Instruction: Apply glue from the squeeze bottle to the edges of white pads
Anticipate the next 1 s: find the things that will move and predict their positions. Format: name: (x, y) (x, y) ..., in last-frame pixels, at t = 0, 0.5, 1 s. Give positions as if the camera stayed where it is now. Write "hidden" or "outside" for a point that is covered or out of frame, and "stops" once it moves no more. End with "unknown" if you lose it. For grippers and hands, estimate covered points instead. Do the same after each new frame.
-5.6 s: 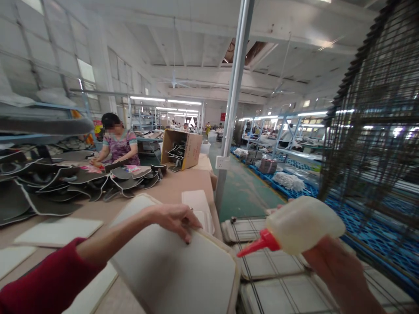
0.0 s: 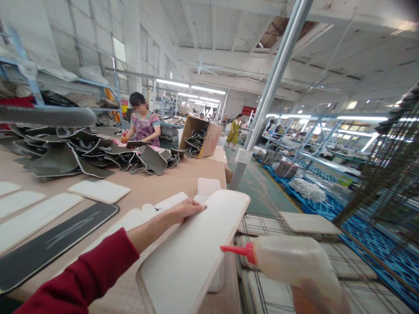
squeeze glue bottle with red nozzle: (288, 261) (296, 250) (307, 237)

